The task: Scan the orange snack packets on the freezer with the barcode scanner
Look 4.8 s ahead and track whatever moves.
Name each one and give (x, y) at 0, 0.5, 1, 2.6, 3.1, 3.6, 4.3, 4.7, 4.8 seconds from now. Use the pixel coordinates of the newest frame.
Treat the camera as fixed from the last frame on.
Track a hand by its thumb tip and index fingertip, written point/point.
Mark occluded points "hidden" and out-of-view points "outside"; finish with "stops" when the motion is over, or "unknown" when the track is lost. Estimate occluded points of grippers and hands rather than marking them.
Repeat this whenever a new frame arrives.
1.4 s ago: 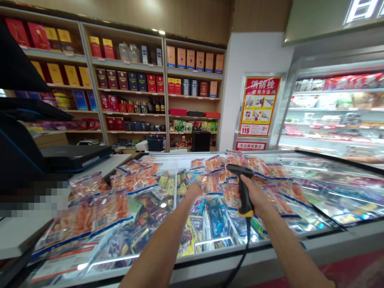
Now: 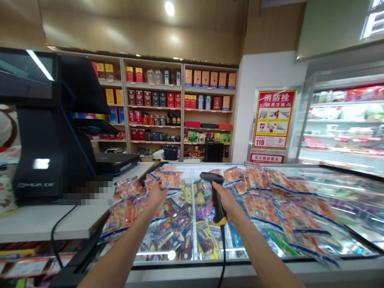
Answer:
black and yellow barcode scanner: (216, 194) (230, 187) (198, 187) (167, 206) (168, 202) (140, 198) (155, 199) (159, 207) (156, 206)
orange snack packet: (170, 180) (170, 189) (172, 193) hidden hidden hidden hidden hidden hidden
orange snack packet: (233, 174) (233, 174) (233, 174) hidden hidden (200, 177) (187, 175) stops
left hand: (168, 184)/(165, 182) (168, 197)/(171, 184) (196, 181)/(201, 187) (176, 196)/(174, 204) (177, 194)/(174, 205) (149, 190)/(147, 201) (162, 192)/(160, 203) (170, 197)/(166, 208) (166, 198)/(163, 212)
right hand: (214, 183)/(212, 191) (229, 178)/(227, 185) (201, 180)/(197, 184) unknown

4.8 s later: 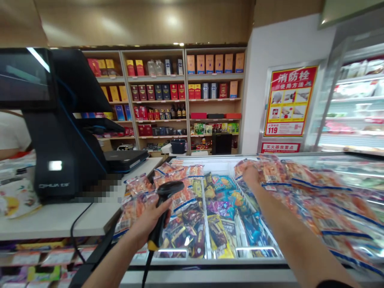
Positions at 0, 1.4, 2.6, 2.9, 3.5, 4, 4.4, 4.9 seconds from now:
black and yellow barcode scanner: (163, 208) (142, 223) (174, 216) (167, 213) (165, 218) (148, 201) (151, 194) (166, 206)
orange snack packet: (244, 168) (200, 184) stops
orange snack packet: hidden (269, 178) (246, 161) (242, 158) (214, 167) (201, 165) (191, 169) (194, 168)
left hand: (173, 199)/(171, 213) (155, 211)/(150, 221) (183, 203)/(180, 217) (179, 201)/(176, 212) (175, 207)/(172, 217) (158, 190)/(155, 201) (160, 187)/(159, 198) (176, 198)/(173, 210)
right hand: (245, 171)/(244, 171) (209, 186)/(209, 186) unknown

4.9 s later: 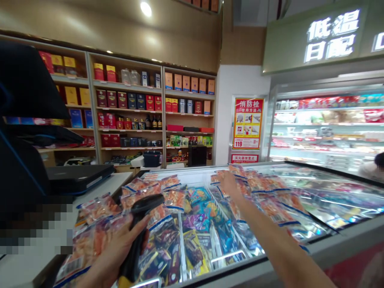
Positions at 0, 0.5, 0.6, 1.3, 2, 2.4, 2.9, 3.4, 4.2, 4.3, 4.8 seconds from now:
black and yellow barcode scanner: (139, 230) (152, 245) (145, 251) (117, 257) (118, 242) (128, 237) (156, 237) (136, 252) outside outside outside
orange snack packet: (231, 190) (231, 190) (242, 206) (187, 184) (171, 195) (174, 196) (177, 197) (177, 197) hidden hidden hidden
orange snack packet: (241, 210) (241, 210) (241, 210) (241, 210) (241, 210) (241, 210) (241, 210) (223, 214) (172, 200) (165, 205) (180, 195)
left hand: (151, 218)/(147, 233) (167, 227)/(161, 244) (159, 233)/(153, 247) (134, 236)/(128, 249) (135, 225)/(128, 239) (144, 221)/(138, 237) (169, 223)/(164, 239) (152, 230)/(145, 244) (106, 264)/(100, 276) (99, 268)/(89, 287) (126, 278)/outside
right hand: (215, 174)/(218, 171) (243, 200)/(247, 193) (244, 199)/(249, 190) (190, 177)/(195, 169) (172, 193)/(180, 183) (168, 193)/(178, 184) (237, 200)/(239, 199) (222, 207)/(227, 208) (175, 197)/(180, 197) (170, 203)/(175, 203) (184, 193)/(189, 193)

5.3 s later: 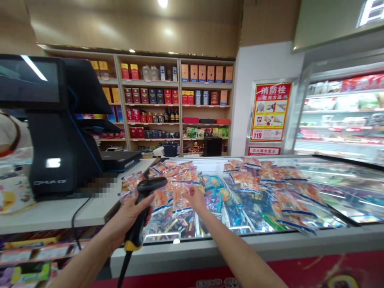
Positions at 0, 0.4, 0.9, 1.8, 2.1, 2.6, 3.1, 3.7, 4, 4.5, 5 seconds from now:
black and yellow barcode scanner: (143, 206) (175, 197) (181, 190) (170, 196) (170, 193) (164, 192) (119, 193) (115, 199) (157, 194) (180, 196) (192, 196)
orange snack packet: (251, 162) (251, 159) (237, 160) (208, 162) (205, 161) (200, 157) (171, 159) (171, 168) (185, 166) hidden hidden
orange snack packet: (246, 180) (246, 180) (246, 180) (246, 180) (246, 180) (246, 180) (246, 180) (246, 180) (246, 180) (237, 172) (227, 164)
left hand: (157, 197)/(153, 206) (184, 187)/(181, 198) (188, 183)/(185, 192) (179, 188)/(175, 196) (179, 186)/(175, 193) (174, 184)/(171, 191) (131, 183)/(128, 192) (127, 189)/(126, 198) (166, 187)/(163, 196) (190, 188)/(186, 197) (201, 190)/(197, 197)
right hand: (185, 193)/(190, 191) (237, 160)/(243, 159) unknown

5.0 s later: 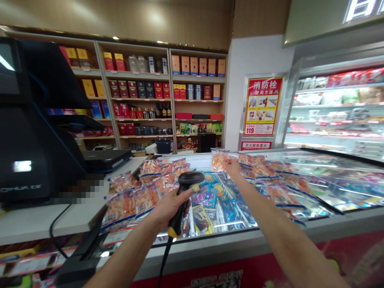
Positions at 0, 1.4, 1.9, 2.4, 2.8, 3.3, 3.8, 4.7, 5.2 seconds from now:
black and yellow barcode scanner: (184, 197) (136, 190) (180, 193) (174, 188) (167, 189) (165, 191) (145, 197) (130, 207) (73, 216)
orange snack packet: (220, 161) (165, 164) (177, 165) hidden hidden hidden hidden hidden hidden
orange snack packet: hidden (224, 171) (235, 173) (229, 169) (218, 170) (212, 175) (208, 162) (183, 160) (138, 179)
left hand: (193, 190)/(189, 198) (147, 180)/(144, 187) (189, 183)/(185, 192) (184, 179)/(179, 188) (177, 181)/(173, 189) (173, 181)/(171, 192) (155, 186)/(154, 197) (142, 192)/(140, 204) (92, 198)/(93, 209)
right hand: (222, 161)/(223, 162) (174, 164)/(176, 162) (230, 170)/(232, 167) (235, 172)/(237, 172) (227, 173)/(226, 172) (216, 172)/(219, 170) (214, 163)/(218, 157) (192, 159)/(196, 150) (154, 176)/(156, 168)

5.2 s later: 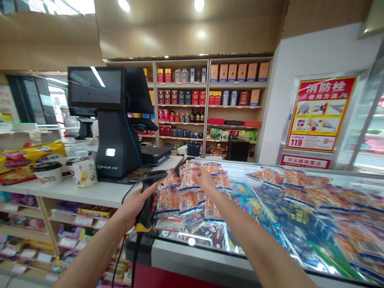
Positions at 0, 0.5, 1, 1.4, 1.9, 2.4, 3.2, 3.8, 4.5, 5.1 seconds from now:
black and yellow barcode scanner: (148, 196) (195, 192) (229, 190) (226, 186) (221, 192) (214, 196) (198, 183) (198, 183) (226, 186) (215, 194)
orange snack packet: (190, 176) (199, 176) stops
orange snack packet: (271, 177) (271, 177) (271, 177) (274, 176) (264, 189) (257, 173) (234, 159) (219, 163) stops
left hand: (160, 184)/(158, 193) (205, 185)/(202, 194) (237, 182)/(232, 189) (234, 180)/(230, 189) (230, 185)/(225, 192) (223, 187)/(218, 195) (208, 176)/(203, 183) (207, 175)/(202, 183) (233, 178)/(230, 187) (226, 184)/(219, 191)
right hand: (196, 175)/(197, 168) (242, 174)/(243, 170) (276, 182)/(276, 178) (265, 179)/(261, 175) (262, 187)/(263, 186) (262, 175)/(260, 177) (235, 162)/(234, 163) (222, 164)/(223, 161) (259, 186)/(252, 181) (255, 176)/(255, 178)

